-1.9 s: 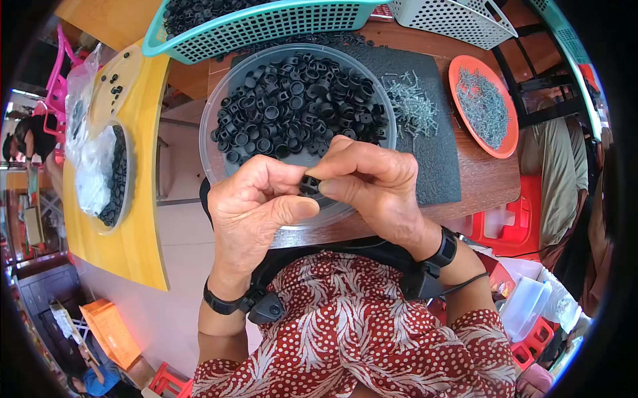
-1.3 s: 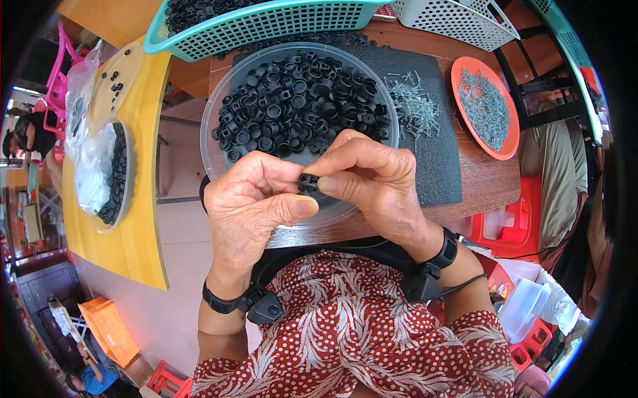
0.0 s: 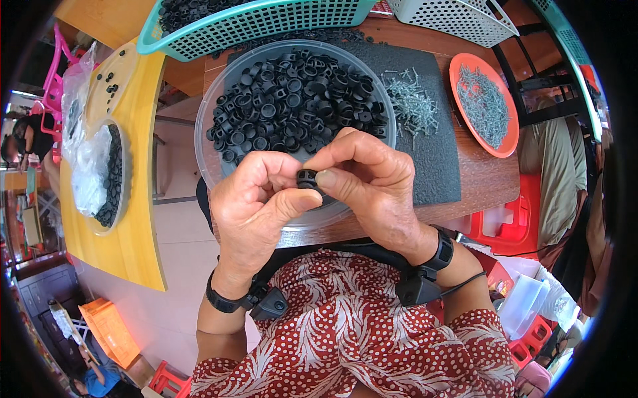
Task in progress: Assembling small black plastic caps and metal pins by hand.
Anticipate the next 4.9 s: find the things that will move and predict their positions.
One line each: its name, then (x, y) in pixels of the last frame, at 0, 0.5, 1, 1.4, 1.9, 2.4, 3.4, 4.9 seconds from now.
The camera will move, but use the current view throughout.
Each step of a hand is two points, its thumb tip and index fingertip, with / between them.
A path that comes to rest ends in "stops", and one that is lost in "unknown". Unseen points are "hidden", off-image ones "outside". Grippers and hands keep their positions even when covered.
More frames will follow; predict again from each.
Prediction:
small black plastic plunger: hidden hidden hidden hidden hidden (319, 167) (326, 169) (300, 173)
left hand: (319, 193)/(296, 171) (324, 195)/(294, 180) (313, 190)/(294, 161) (256, 173)/(247, 161) (317, 175)/(331, 151) (308, 180)/(319, 154) (321, 177)/(320, 157) (296, 179)/(291, 158)
right hand: (320, 179)/(314, 169) (318, 181)/(316, 174) (347, 136)/(346, 125) outside (431, 70)/(430, 57) (432, 113)/(431, 105) (342, 169)/(344, 159) (390, 155)/(397, 142)

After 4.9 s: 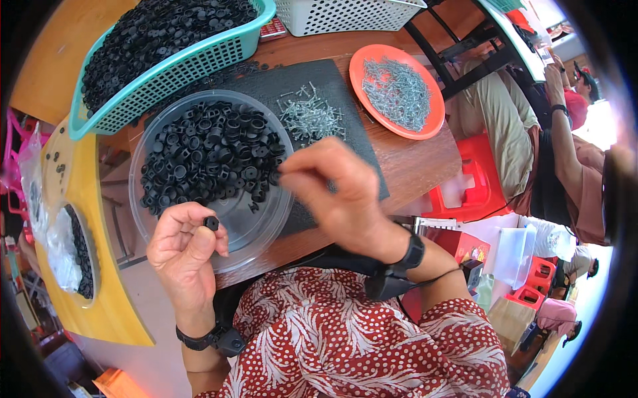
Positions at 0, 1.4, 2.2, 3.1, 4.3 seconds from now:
small black plastic plunger: (211, 223) (219, 225) stops
left hand: (206, 231)/(203, 211) (209, 234)/(214, 212) (213, 231)/(212, 211) (222, 235)/(216, 218) (223, 229)/(217, 215)
right hand: (291, 180)/(292, 168) (240, 215)/(238, 201) (245, 218)/(240, 215) (240, 231)/(238, 221) (279, 178)/(274, 171)

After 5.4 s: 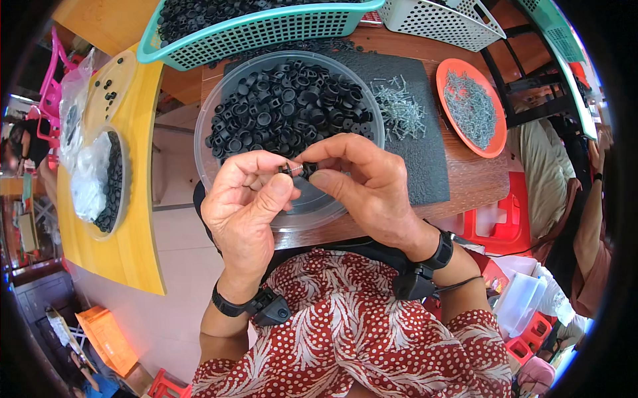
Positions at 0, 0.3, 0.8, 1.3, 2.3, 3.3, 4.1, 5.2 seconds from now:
small black plastic plunger: (284, 171) (286, 177) (283, 172) (285, 172) (288, 177) (295, 180) (302, 177) hidden
left hand: (284, 175)/(275, 160) (286, 179)/(275, 165) (280, 176)/(274, 162) (281, 177)/(275, 161) (288, 182)/(274, 163) (303, 188)/(288, 169) (313, 188)/(297, 161) (317, 193)/(300, 161)
right hand: (317, 178)/(311, 155) (318, 171)/(313, 153) (313, 180)/(306, 161) (315, 181)/(306, 159) (324, 178)/(312, 150) (320, 180)/(311, 155) (323, 173)/(319, 149) (324, 183)/(319, 169)

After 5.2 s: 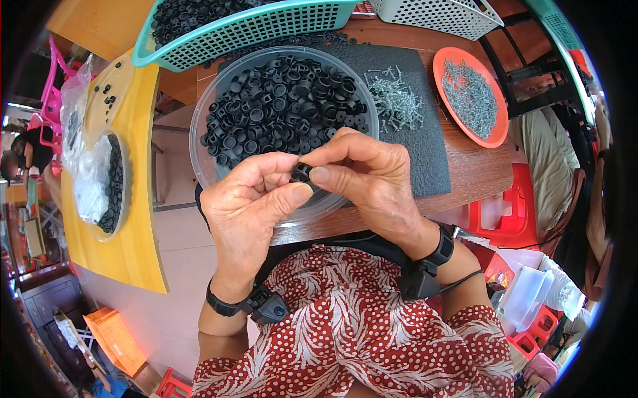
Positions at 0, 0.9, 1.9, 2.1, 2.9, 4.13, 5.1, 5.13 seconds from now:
left hand: (307, 188)/(290, 156) (309, 188)/(300, 164) (312, 185)/(297, 168) (312, 186)/(297, 168) (305, 186)/(291, 170) (300, 187)/(286, 166) (315, 199)/(284, 183) (312, 197)/(283, 185)
right hand: (315, 178)/(310, 164) (314, 177)/(311, 167) (316, 172)/(311, 162) (316, 174)/(311, 164) (310, 169)/(304, 160) (308, 176)/(306, 165) (314, 187)/(311, 173) (312, 190)/(310, 173)

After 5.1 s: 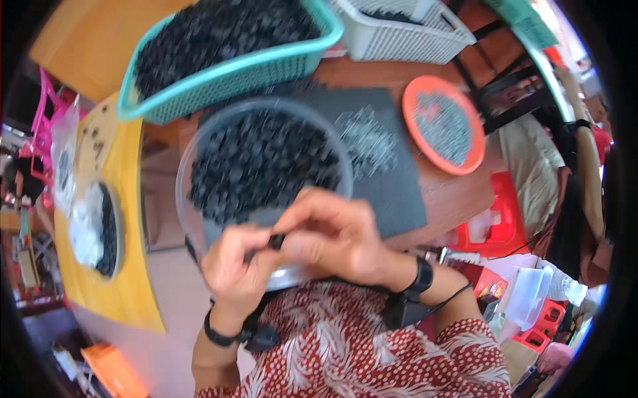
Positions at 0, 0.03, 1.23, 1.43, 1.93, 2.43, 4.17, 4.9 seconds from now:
left hand: (293, 252)/(264, 239) (291, 251)/(264, 241) (272, 236)/(269, 231) (284, 243)/(280, 229) (285, 249)/(265, 231) (283, 249)/(270, 227) (279, 244)/(267, 227) unknown
right hand: (290, 245)/(287, 233) (289, 248)/(286, 233) (367, 125)/(364, 115) (329, 202)/(326, 191) (290, 241)/(290, 226) (295, 232)/(295, 218) (372, 182)/(371, 178) (370, 192)/(376, 188)

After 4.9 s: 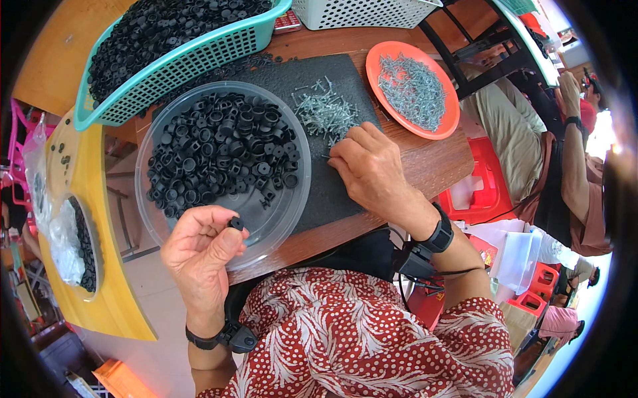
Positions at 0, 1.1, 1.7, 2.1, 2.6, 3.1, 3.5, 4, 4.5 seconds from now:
small black plastic plunger: hidden (240, 224) (236, 224) (216, 222) (218, 224) (217, 220) (210, 224) (215, 224) (217, 224)
small metal spring pin: (326, 157) (249, 226) (241, 224) (225, 217) (227, 219) (226, 215) (218, 220) (225, 220) (227, 217)
right hand: (338, 164)/(344, 159) (272, 223)/(268, 215) (258, 225)/(253, 212) (292, 192)/(283, 178) (283, 198)/(281, 194) (253, 223)/(241, 208) (245, 230)/(230, 212) (245, 218)/(227, 197) unknown

